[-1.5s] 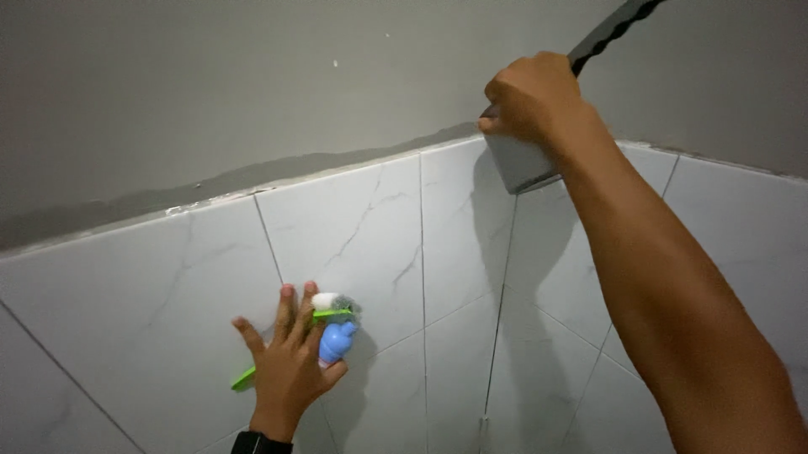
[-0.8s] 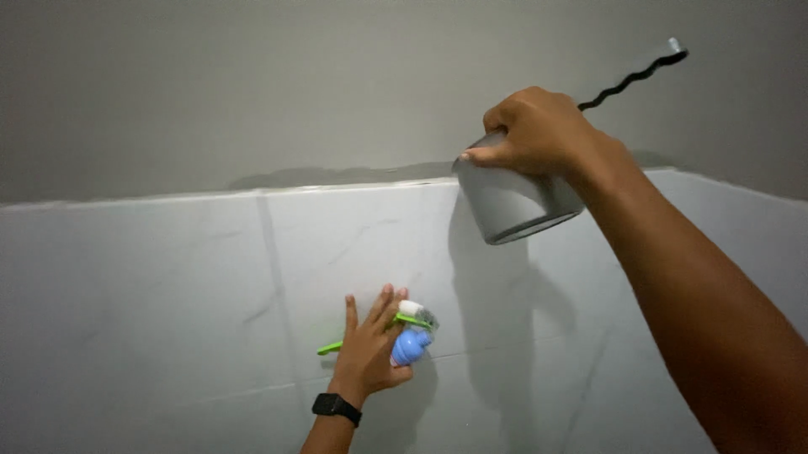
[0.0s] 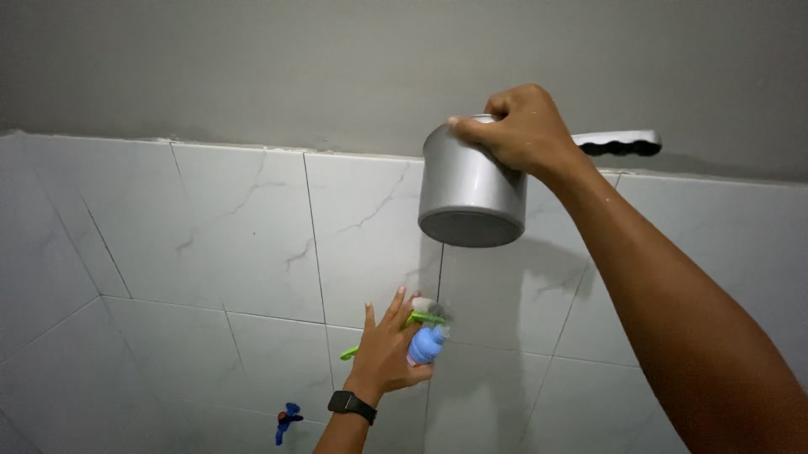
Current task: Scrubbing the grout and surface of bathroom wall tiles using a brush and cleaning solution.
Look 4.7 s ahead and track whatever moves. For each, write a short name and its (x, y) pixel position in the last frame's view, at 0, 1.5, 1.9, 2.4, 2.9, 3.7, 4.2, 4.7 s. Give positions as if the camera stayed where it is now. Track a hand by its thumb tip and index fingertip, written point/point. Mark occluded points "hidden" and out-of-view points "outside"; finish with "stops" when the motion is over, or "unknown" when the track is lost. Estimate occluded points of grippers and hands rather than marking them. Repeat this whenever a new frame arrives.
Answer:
gray plastic water dipper: (475, 180) (528, 306) (443, 357) (419, 401) (437, 411) outside outside outside
blue cleaner bottle with orange label: (424, 347) (439, 384) outside outside outside outside outside outside
green scrub brush: (396, 328) (415, 365) (387, 444) outside outside outside outside outside
left hand: (426, 368)/(424, 327) (443, 397)/(435, 350) outside/(406, 439) outside outside outside outside outside
right hand: (454, 128)/(485, 139) (556, 282)/(543, 288) (465, 334)/(465, 351) (470, 437)/outside outside outside outside outside

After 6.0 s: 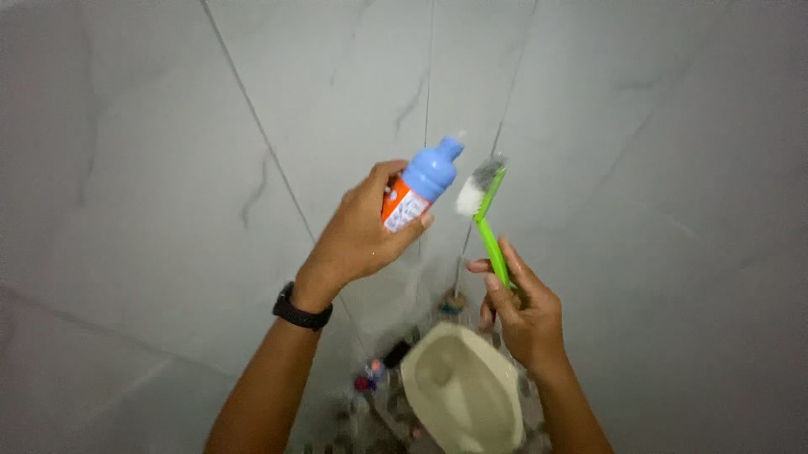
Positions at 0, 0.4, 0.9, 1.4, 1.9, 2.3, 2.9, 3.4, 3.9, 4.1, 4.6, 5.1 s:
blue cleaner bottle with orange label: (414, 193) (488, 107) (469, 19) outside outside outside outside outside outside (507, 6) (499, 7) (498, 12)
green scrub brush: (490, 240) (541, 175) (525, 131) (514, 163) (508, 140) outside (551, 99) (516, 127) (517, 154) (535, 65) (499, 185) (523, 111)
left hand: (430, 224)/(408, 171) (478, 140)/(473, 83) (518, 45)/(511, 33) (509, 32)/outside (498, 33)/outside (489, 42)/outside (500, 2)/outside outside (495, 28)/outside (498, 39)/outside (492, 44)/outside (484, 50)/outside
right hand: (492, 278)/(504, 238) (553, 208)/(550, 174) (531, 167)/(523, 138) (519, 186)/(515, 160) (515, 169)/(512, 142) (551, 74)/(555, 22) (556, 138)/(549, 106) (528, 165)/(522, 140) (521, 182)/(519, 150) (538, 113)/(535, 74) (504, 208)/(500, 188) (532, 149)/(526, 119)

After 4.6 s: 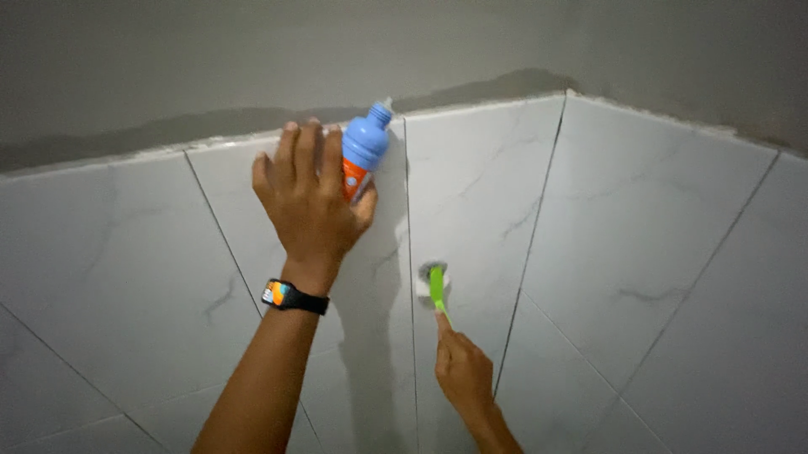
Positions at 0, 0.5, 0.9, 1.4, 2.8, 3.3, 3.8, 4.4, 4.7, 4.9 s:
blue cleaner bottle with orange label: (360, 158) (358, 161) (356, 157) (349, 147) (333, 141) (335, 143) (323, 146) (334, 148) (342, 137) (345, 137)
green scrub brush: (439, 306) (436, 237) (430, 174) (423, 279) (431, 253) (452, 281) (467, 178) (468, 143) (442, 296) (424, 172)
left hand: (367, 184)/(338, 134) (359, 188)/(335, 136) (360, 182)/(333, 132) (356, 178)/(326, 132) (348, 171)/(305, 125) (349, 167)/(308, 126) (344, 171)/(297, 132) (347, 173)/(308, 133) (348, 166)/(312, 126) (357, 165)/(315, 121)
right hand: (442, 332)/(442, 310) (446, 273)/(440, 244) (432, 216)/(430, 185) (424, 301)/(422, 278) (434, 285)/(435, 263) (450, 297)/(452, 274) (472, 214)/(472, 187) (469, 184)/(467, 151) (446, 310)/(442, 290) (431, 221)/(431, 188)

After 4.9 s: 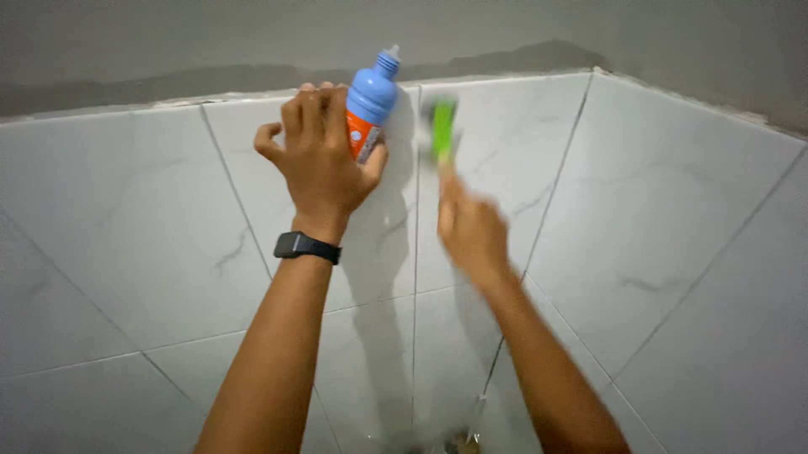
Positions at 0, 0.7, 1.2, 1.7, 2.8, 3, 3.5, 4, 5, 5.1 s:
blue cleaner bottle with orange label: (367, 112) (365, 120) (366, 122) (362, 121) (360, 123) (365, 124) (353, 124) (348, 136) (341, 131) (341, 135)
green scrub brush: (443, 158) (439, 178) (428, 268) (430, 258) (435, 152) (434, 169) (476, 134) (448, 308) (543, 110) (539, 126)
left hand: (377, 142)/(340, 94) (375, 149)/(340, 100) (373, 151)/(339, 104) (374, 151)/(340, 102) (372, 154)/(337, 107) (370, 157)/(338, 109) (366, 153)/(328, 107) (360, 163)/(322, 122) (355, 154)/(319, 134) (354, 155)/(316, 133)
right hand: (446, 207)/(449, 174) (441, 219)/(443, 203) (425, 288)/(431, 264) (429, 279)/(433, 264) (434, 195)/(436, 168) (430, 212)/(434, 181) (471, 182)/(474, 157) (449, 329)/(457, 307) (533, 152)/(537, 130) (529, 156)/(533, 132)

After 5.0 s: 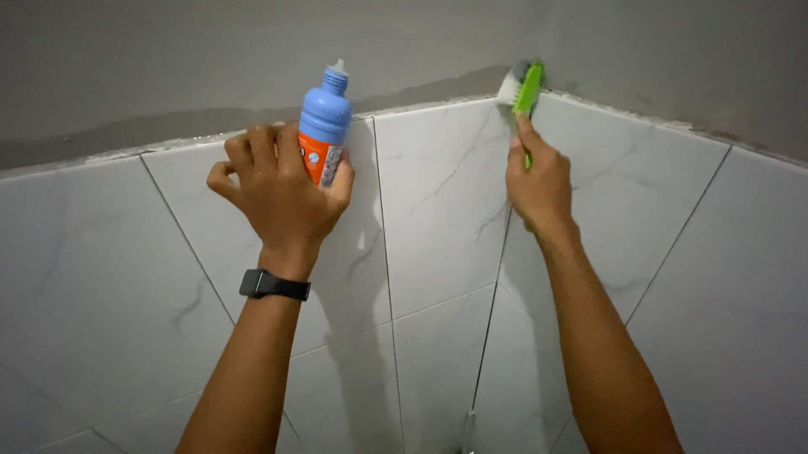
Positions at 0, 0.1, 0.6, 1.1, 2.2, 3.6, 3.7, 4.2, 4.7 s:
blue cleaner bottle with orange label: (323, 134) (323, 138) (323, 142) (326, 135) (343, 153) (340, 152) (333, 150) (336, 152) (340, 157)
green scrub brush: (523, 115) (520, 130) (502, 181) (487, 280) (409, 201) (421, 177) (475, 156) (419, 193) (415, 215)
left hand: (339, 158)/(300, 137) (338, 159)/(297, 136) (333, 168)/(298, 142) (340, 160)/(300, 125) (354, 173)/(316, 128) (346, 177)/(311, 128) (342, 178)/(305, 128) (341, 183)/(306, 129) (346, 178)/(310, 127)
right hand: (514, 156)/(517, 134) (511, 160)/(514, 136) (496, 205)/(502, 183) (486, 255)/(490, 242) (429, 223)/(432, 203) (421, 207)/(425, 171) (471, 188)/(478, 158) (426, 225)/(426, 199) (427, 229)/(433, 205)

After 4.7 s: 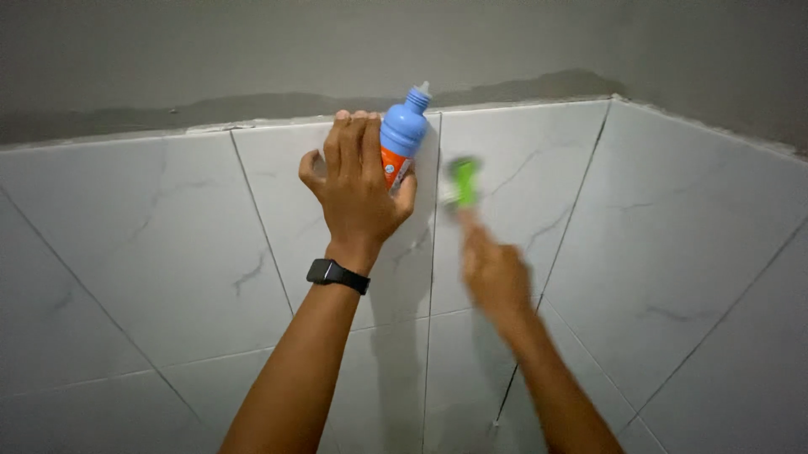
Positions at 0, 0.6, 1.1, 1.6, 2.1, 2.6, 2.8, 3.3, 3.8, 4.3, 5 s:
blue cleaner bottle with orange label: (399, 144) (400, 137) (393, 136) (399, 131) (396, 138) (389, 132) (389, 135) (387, 140) (382, 142) (384, 139) (386, 136)
green scrub brush: (467, 208) (465, 214) (538, 191) (575, 167) (445, 291) (448, 229) (440, 301) (461, 195) (489, 197) (479, 322) (516, 278)
left hand: (402, 167)/(372, 113) (409, 160)/(378, 109) (404, 163)/(374, 116) (407, 161)/(378, 110) (403, 166)/(374, 113) (395, 160)/(363, 112) (396, 169)/(364, 116) (393, 171)/(362, 122) stops
right hand: (479, 224)/(486, 199) (500, 233)/(505, 210) (529, 219)/(529, 201) (562, 197)/(568, 181) (443, 305)/(451, 278) (447, 261)/(452, 236) (441, 325)/(445, 298) (459, 231)/(465, 200) (487, 231)/(491, 206) (480, 339)/(486, 319) (513, 291)/(521, 271)

